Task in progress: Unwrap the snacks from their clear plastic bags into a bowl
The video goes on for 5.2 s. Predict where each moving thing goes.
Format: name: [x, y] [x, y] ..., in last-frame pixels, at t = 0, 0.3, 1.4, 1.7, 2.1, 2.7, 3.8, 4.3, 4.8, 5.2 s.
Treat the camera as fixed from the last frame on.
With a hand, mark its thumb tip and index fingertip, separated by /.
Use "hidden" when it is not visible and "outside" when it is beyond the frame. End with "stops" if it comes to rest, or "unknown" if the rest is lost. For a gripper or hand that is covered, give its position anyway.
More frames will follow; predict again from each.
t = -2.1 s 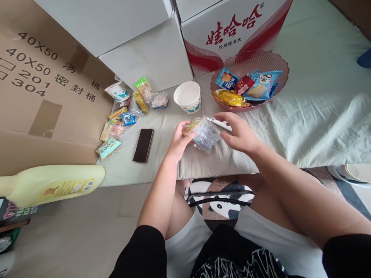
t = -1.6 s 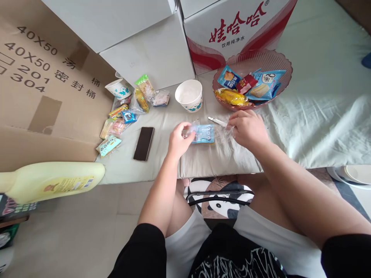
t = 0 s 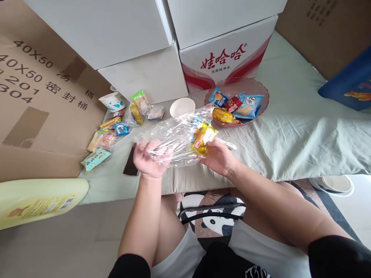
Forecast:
clear plastic wrapping bag: [171, 141] [163, 134] [185, 156] [191, 163] [198, 162] [199, 151] [203, 149] [202, 176] [196, 149] [195, 150]
yellow and light blue snack packets: [203, 137] [203, 138] [225, 99] stops
left hand: [141, 135]/[149, 152] [126, 135]/[132, 149] [165, 135]/[163, 144] [177, 141]/[174, 152] [178, 153]/[175, 144] [161, 139]/[165, 133] [166, 145]/[160, 139] [182, 156]/[186, 140] [193, 147]/[198, 140] [193, 145]/[191, 140]
right hand: [204, 142]/[202, 136] [205, 135]/[203, 135] [237, 110]/[240, 94] [202, 162]/[198, 135] [225, 129]/[228, 129] [219, 132]/[227, 132] [247, 124]/[251, 123] [206, 162]/[200, 157] [198, 151]/[205, 150] [205, 146]/[207, 139]

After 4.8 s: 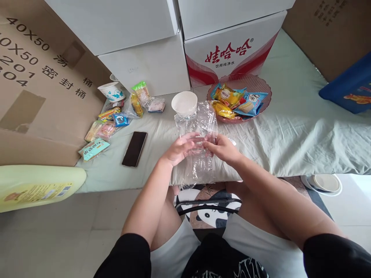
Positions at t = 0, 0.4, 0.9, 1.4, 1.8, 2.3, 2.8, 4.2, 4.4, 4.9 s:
clear plastic wrapping bag: [196, 143] [195, 143] [202, 151] [200, 140] [208, 133] [205, 135] [204, 135] [195, 154] [197, 150] [195, 144]
black smartphone: [134, 148] [134, 148] [134, 148] [134, 148] [137, 144] [138, 146] [142, 147] [142, 144] stops
left hand: [193, 140]/[198, 134] [193, 139]/[191, 134] [182, 132]/[186, 144] [194, 143]/[190, 135] [149, 139]/[138, 129] [145, 150]/[132, 135] [142, 158]/[136, 137] [186, 151]/[188, 135] [188, 149]/[187, 145] [186, 144]/[186, 142]
right hand: [198, 144]/[204, 144] [205, 140]/[207, 134] [217, 130]/[216, 132] [204, 141]/[210, 140] [210, 138]/[216, 137] [206, 140]/[212, 140] [203, 140]/[212, 141] [195, 158]/[202, 156] [196, 153]/[203, 151] [199, 140]/[204, 138]

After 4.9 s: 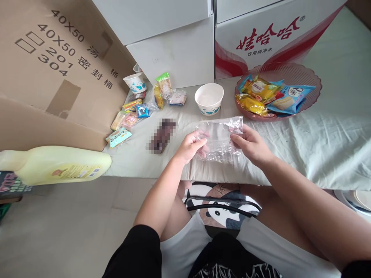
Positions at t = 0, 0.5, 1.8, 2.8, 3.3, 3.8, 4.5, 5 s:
clear plastic wrapping bag: [219, 139] [223, 139] [220, 144] [221, 144] [220, 144] [221, 133] [204, 85] hidden
left hand: [211, 139]/[208, 136] [207, 134]/[206, 133] [214, 136]/[205, 119] [218, 135]/[213, 137] [221, 140]/[215, 139] [223, 140]/[216, 128] [199, 99]/[200, 95] [212, 100]/[216, 99]
right hand: [226, 136]/[229, 134] [241, 132]/[240, 134] [225, 142]/[225, 139] [228, 138]/[224, 140] [221, 142]/[225, 141] [224, 138]/[227, 130] [230, 134]/[228, 131] [233, 130]/[230, 128]

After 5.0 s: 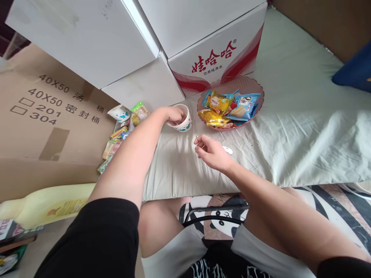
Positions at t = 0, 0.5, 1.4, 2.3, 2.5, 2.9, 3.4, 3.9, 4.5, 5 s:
white utility knife: [226, 149] [226, 149] [226, 149] [226, 149] [226, 149] [214, 146] [202, 142] [186, 151] [206, 144] [201, 146]
clear plastic wrapping bag: hidden [155, 121] [187, 149] [188, 152] [186, 152] [188, 151] [175, 144] [182, 147] [186, 151] [197, 153]
dark blue snack packet: hidden hidden [185, 149] [179, 152] [178, 151] [180, 150] [182, 148] hidden hidden [196, 161]
left hand: [181, 120]/[187, 117] [160, 130]/[157, 122] [182, 151]/[182, 144] [184, 148]/[183, 140] [188, 152]/[184, 145] [184, 151]/[182, 148] [172, 144]/[171, 143] [173, 145]/[176, 144] [171, 147]/[179, 143] [172, 147]/[170, 144]
right hand: [196, 149]/[195, 147] [192, 153]/[192, 151] [186, 162]/[185, 145] [190, 163]/[189, 162] [190, 160]/[190, 161] [193, 151]/[195, 140] [207, 150]/[207, 148] [192, 158]/[196, 164] [211, 150]/[208, 141] [217, 154]/[209, 154]

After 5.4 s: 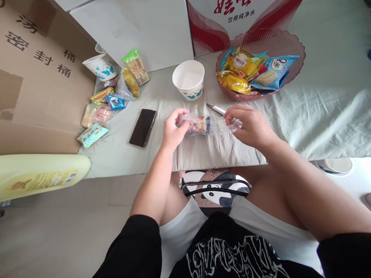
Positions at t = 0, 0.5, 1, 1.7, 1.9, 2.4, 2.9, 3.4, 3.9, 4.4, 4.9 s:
clear plastic wrapping bag: [208, 125] [205, 128] [194, 131] [174, 135] [163, 126] [180, 120] [181, 123] [182, 125] [170, 134] [215, 120] [200, 125]
red snack packet: [197, 125] [197, 132] [205, 132] [202, 128] [202, 128] [219, 114] [252, 102] [270, 72] [278, 73] stops
dark blue snack packet: [206, 126] [210, 128] [197, 126] [221, 110] [221, 110] [213, 110] [235, 91] [286, 73] [296, 72] stops
left hand: [192, 122]/[190, 114] [186, 132]/[184, 123] [184, 112]/[182, 122] [136, 117]/[142, 131] [129, 115]/[133, 130] [163, 117]/[161, 122] [167, 116]/[166, 121] [168, 112]/[163, 124] [165, 114]/[164, 135] [182, 118]/[176, 114] [170, 111]/[163, 116]
right hand: [233, 128]/[225, 127] [238, 121]/[228, 121] [208, 130]/[210, 133] [204, 127]/[201, 122] [199, 129]/[200, 124] [217, 118]/[218, 113] [239, 104]/[234, 91] [269, 79]/[273, 56] [196, 129]/[198, 118] [247, 92]/[247, 99] [229, 110]/[234, 113]

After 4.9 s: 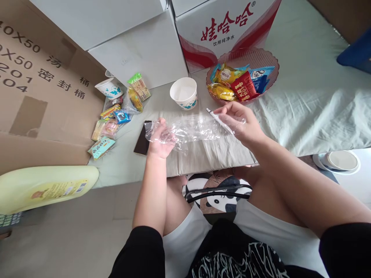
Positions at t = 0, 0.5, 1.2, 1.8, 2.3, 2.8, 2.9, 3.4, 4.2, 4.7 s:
clear plastic wrapping bag: [194, 130] [196, 129] [211, 128] [213, 130] [218, 136] [208, 129] [210, 131] [214, 164] [203, 125] [202, 134]
left hand: [168, 120]/[163, 125] [173, 124]/[164, 125] [175, 129]/[165, 131] [169, 124]/[161, 131] [179, 129]/[171, 132] [168, 125]/[164, 118] [178, 127]/[174, 119] [176, 141]/[178, 129] [199, 131]/[195, 129] [190, 128]/[186, 130]
right hand: [215, 115]/[222, 117] [218, 114]/[224, 111] [238, 95]/[245, 97] [250, 101]/[256, 97] [243, 104]/[247, 102] [232, 107]/[244, 104] [230, 106]/[240, 105] [233, 98]/[225, 110] [202, 129]/[207, 126] [206, 122]/[207, 121]

